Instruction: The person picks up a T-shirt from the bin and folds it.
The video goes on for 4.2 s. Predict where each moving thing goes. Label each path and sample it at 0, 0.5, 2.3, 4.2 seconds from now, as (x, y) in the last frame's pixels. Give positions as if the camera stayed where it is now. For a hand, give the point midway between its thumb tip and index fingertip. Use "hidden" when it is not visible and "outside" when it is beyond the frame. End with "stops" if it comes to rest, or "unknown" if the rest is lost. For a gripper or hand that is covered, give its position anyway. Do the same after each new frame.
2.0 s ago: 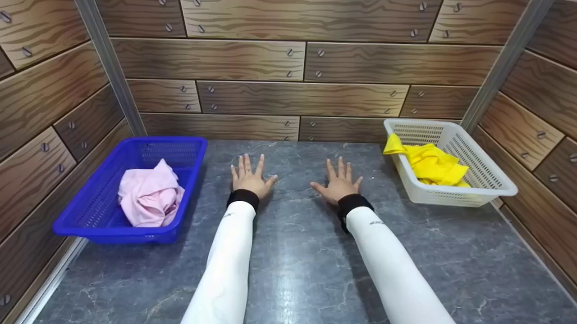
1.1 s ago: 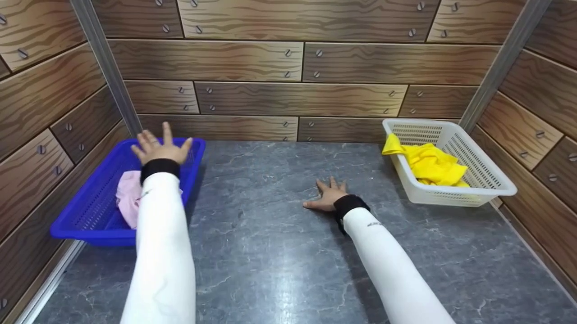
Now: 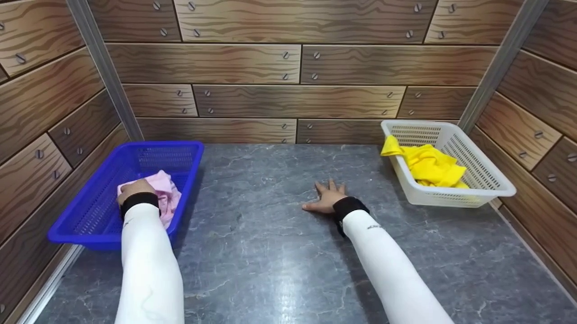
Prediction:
pink T-shirt: (155, 193) (153, 150) (292, 182) (308, 181)
left hand: (161, 189) (155, 148) (283, 173) (236, 125)

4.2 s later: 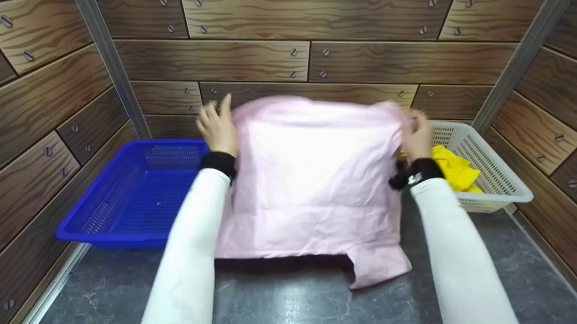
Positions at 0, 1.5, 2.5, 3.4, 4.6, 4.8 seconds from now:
pink T-shirt: (314, 183) (309, 206) (308, 209) (309, 206) (311, 214) (312, 213)
left hand: (242, 124) (306, 247) (274, 254) (249, 244) (231, 248) (231, 230)
right hand: (405, 132) (336, 238) (394, 269) (410, 256) (417, 240) (412, 213)

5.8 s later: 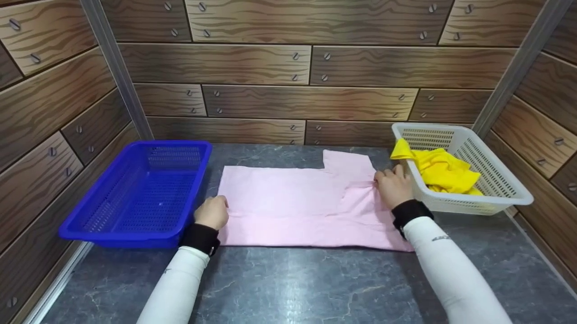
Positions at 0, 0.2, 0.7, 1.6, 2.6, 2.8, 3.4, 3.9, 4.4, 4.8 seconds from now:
pink T-shirt: (308, 206) (307, 207) (309, 207) (310, 209) (310, 209) (309, 212) (314, 226) stops
left hand: (235, 210) (230, 212) (219, 221) (217, 223) (250, 229) (249, 233) (249, 235) (233, 191) (239, 185) (236, 175)
right hand: (381, 184) (383, 188) (416, 240) (422, 249) (382, 231) (383, 236) (391, 232) (385, 190) (376, 184) (382, 174)

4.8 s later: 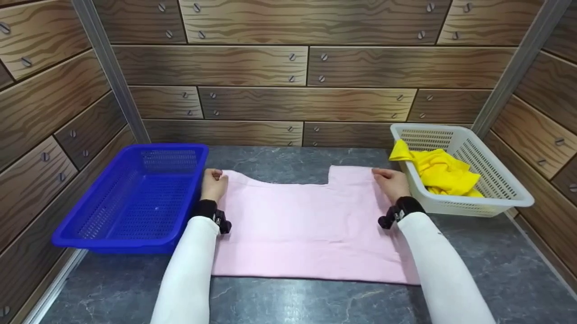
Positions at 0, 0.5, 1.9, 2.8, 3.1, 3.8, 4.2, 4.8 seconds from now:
pink T-shirt: (312, 228) (312, 236) (314, 244) (313, 244) (313, 244) (312, 242) (309, 228) (313, 220)
left hand: (233, 178) (224, 200) (224, 232) (219, 228) (232, 225) (260, 237) (268, 240) (310, 264)
right hand: (381, 176) (403, 203) (395, 227) (395, 258) (387, 246) (356, 258) (348, 222) (325, 197)

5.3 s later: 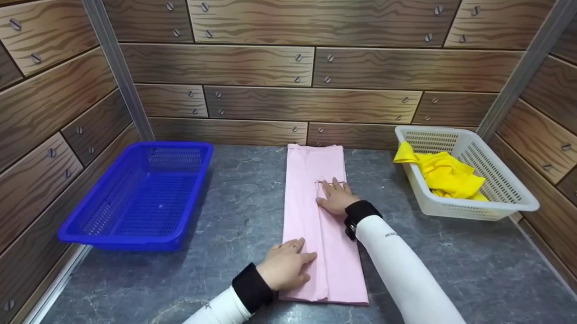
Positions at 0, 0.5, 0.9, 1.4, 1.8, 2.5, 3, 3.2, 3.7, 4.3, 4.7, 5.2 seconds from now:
pink T-shirt: (320, 221) (319, 220) (319, 220) (319, 217) (319, 216) (320, 235) (322, 224) (322, 218) (320, 214) stops
left hand: (321, 267) (318, 297) (316, 291) (320, 278) (314, 279) (306, 297) (314, 223) (315, 205) (308, 206) (303, 206) (298, 202) (326, 255)
right hand: (329, 195) (337, 245) (339, 284) (340, 282) (355, 278) (366, 301) (362, 234) (358, 214) (347, 211) (356, 216) (357, 213) (332, 247)

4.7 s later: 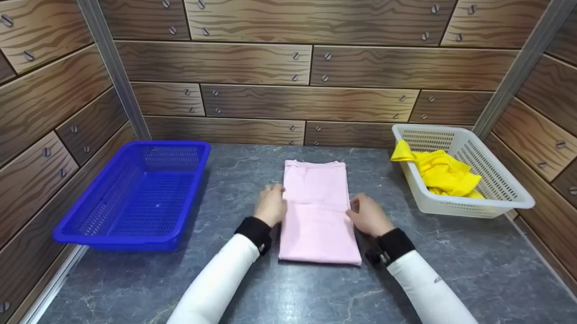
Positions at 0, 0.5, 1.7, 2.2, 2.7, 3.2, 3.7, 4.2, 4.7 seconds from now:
pink T-shirt: (317, 212) (317, 211) (316, 209) (317, 224) (322, 247) (321, 225) (319, 220) (317, 224) (318, 226)
left hand: (296, 200) (324, 253) (303, 243) (293, 269) (294, 259) (297, 201) (296, 194) (293, 199) (291, 198)
right hand: (354, 211) (330, 246) (349, 246) (357, 267) (371, 267) (357, 203) (350, 196) (349, 204) (357, 204)

